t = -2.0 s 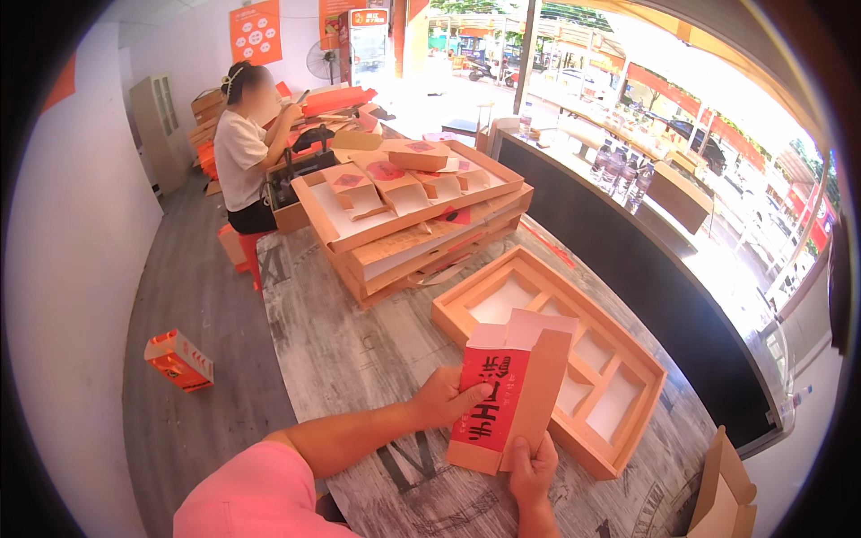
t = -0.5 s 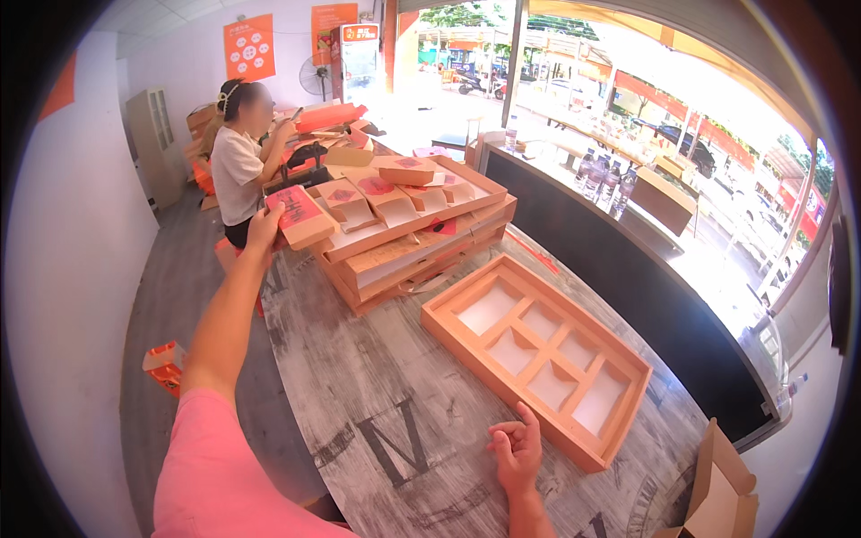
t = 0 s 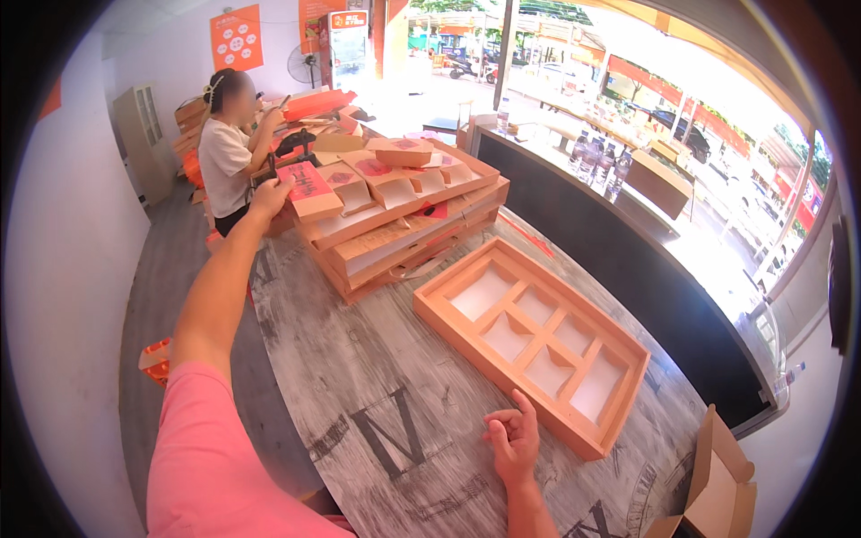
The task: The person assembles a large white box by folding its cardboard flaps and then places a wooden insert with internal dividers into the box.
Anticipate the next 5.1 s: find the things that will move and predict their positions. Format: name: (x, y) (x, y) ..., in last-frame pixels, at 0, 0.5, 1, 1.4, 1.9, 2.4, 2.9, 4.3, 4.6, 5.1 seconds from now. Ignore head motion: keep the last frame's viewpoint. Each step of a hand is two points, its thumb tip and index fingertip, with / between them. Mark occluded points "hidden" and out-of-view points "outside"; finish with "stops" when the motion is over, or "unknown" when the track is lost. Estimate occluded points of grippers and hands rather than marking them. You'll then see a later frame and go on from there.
small red and brown printed carton: (309, 191) (330, 187) stops
brown divider insert with compartments: (534, 339) (534, 339) (537, 336) (545, 342) (555, 344) (496, 174) (396, 157) (383, 154) stops
large brown cardboard tray with white inside: (530, 350) (530, 350) (530, 350) (530, 350) (538, 373) (541, 354) (541, 354) (541, 354) (541, 354) (575, 360)
left hand: (292, 178)/(291, 190) (275, 157)/(270, 159) (461, 343)/(466, 323) (462, 361)/(480, 326) (484, 372)/(512, 340) (430, 224)/(431, 187) (359, 186)/(358, 174) (354, 188)/(347, 160) (409, 304)/(436, 289) (453, 380)/(459, 374)
right hand: (490, 423)/(513, 393) (486, 423)/(506, 394) (485, 423)/(501, 404) (481, 422)/(495, 403) (471, 427)/(481, 406) (470, 427)/(484, 406) (472, 428)/(482, 407) (475, 428)/(482, 408) (482, 423)/(488, 408) (464, 436)/(467, 430)

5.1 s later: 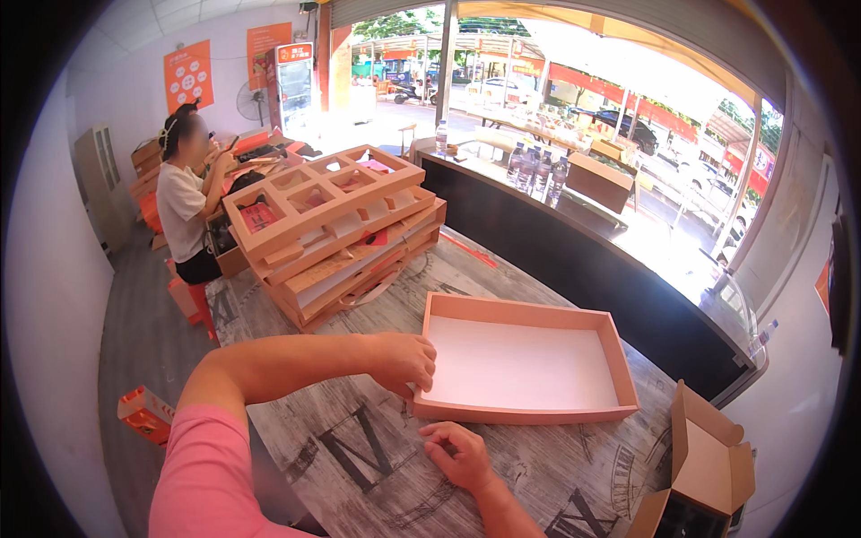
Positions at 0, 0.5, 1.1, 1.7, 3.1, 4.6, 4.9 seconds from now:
large brown cardboard tray with white inside: (525, 360) (551, 332) (548, 315) (550, 298) (520, 353) (519, 343) (566, 317)
left hand: (410, 395)/(416, 388) (481, 386)/(483, 379) (477, 422)/(472, 410) (480, 399)/(465, 386) (415, 413)/(407, 404) (449, 377)/(445, 357) (527, 376)/(539, 352)
right hand: (428, 445)/(430, 440) (513, 400)/(502, 391) (522, 403)/(541, 385) (512, 408)/(551, 386) (554, 404)/(554, 384) (511, 400)/(547, 394) (505, 401)/(552, 389)

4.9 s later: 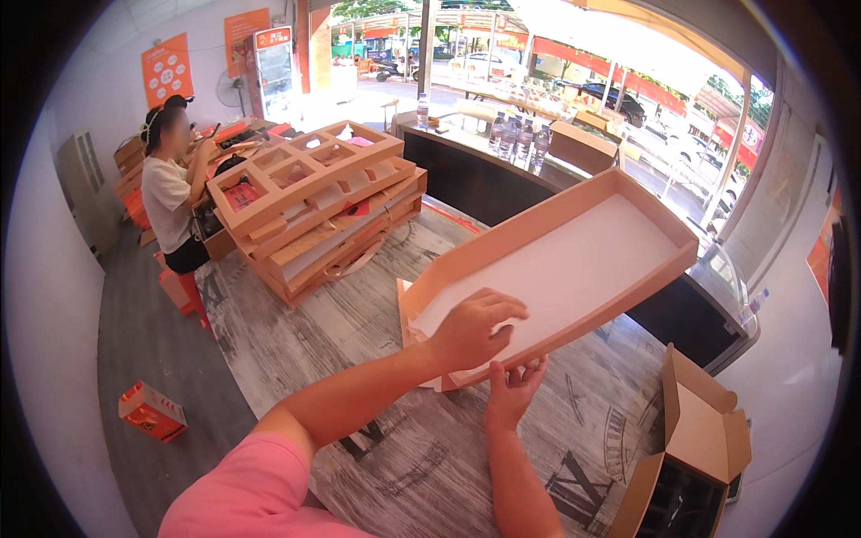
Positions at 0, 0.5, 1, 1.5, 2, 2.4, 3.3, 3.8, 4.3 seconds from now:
large brown cardboard tray with white inside: (552, 278) (589, 314) (471, 357) (472, 359) (472, 357) (475, 357) (443, 374) (448, 359) (439, 351)
left hand: (513, 335)/(524, 311) (524, 345)/(538, 341) (407, 306)/(422, 299) (408, 441)/(387, 434) (417, 446)/(382, 432) (408, 432)/(385, 403) (336, 441)/(352, 402) (355, 428)/(363, 389) (374, 426)/(368, 394)
right hand: (494, 363)/(541, 351) (507, 361)/(522, 345) (530, 363)/(515, 348) (541, 363)/(517, 347) (550, 365)/(522, 344) (559, 366)/(529, 344) (559, 357)/(558, 346) (544, 357)/(557, 344) (455, 443)/(448, 423)

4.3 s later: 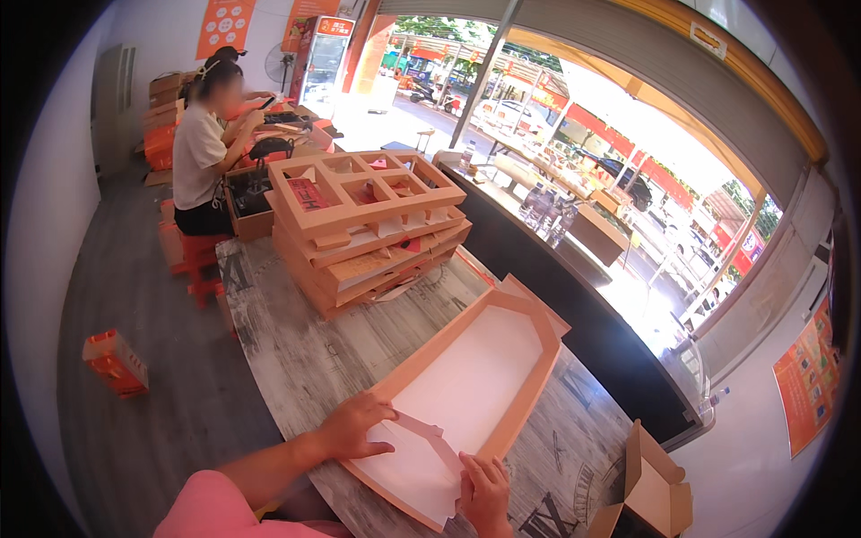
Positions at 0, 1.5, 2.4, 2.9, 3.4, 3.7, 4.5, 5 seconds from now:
large brown cardboard tray with white inside: (464, 393) (473, 398) (472, 396) (471, 397) (468, 393) (465, 393) (481, 407) (482, 404)
left hand: (389, 449)/(391, 420) (362, 404)/(371, 390) (381, 412)/(389, 360) (382, 407)/(386, 362) (367, 374)/(379, 361) (354, 368)/(370, 360) (347, 387)/(361, 365) (351, 387)/(364, 365)
right hand: (464, 472)/(462, 455) (510, 515)/(499, 508) (484, 489)/(514, 462) (485, 491)/(510, 464) (490, 491)/(514, 466) (506, 499)/(530, 473) (537, 520)/(552, 498) (524, 523)/(535, 507)

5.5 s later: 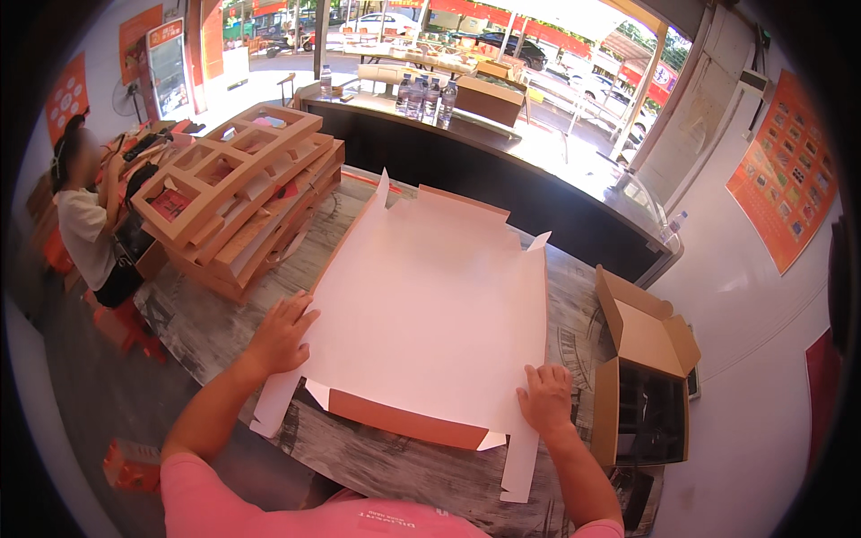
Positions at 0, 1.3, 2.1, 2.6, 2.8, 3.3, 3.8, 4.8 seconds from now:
left hand: (304, 345)/(313, 314) (344, 285)/(347, 272) (357, 283)/(359, 267) (371, 297)/(357, 264) (367, 296)/(354, 265) (372, 295)/(362, 267) stops
right hand: (520, 391)/(528, 370) (513, 318)/(524, 303) (507, 313)/(517, 299) (498, 321)/(523, 301) (499, 320)/(520, 301) (511, 323)/(524, 304) stops

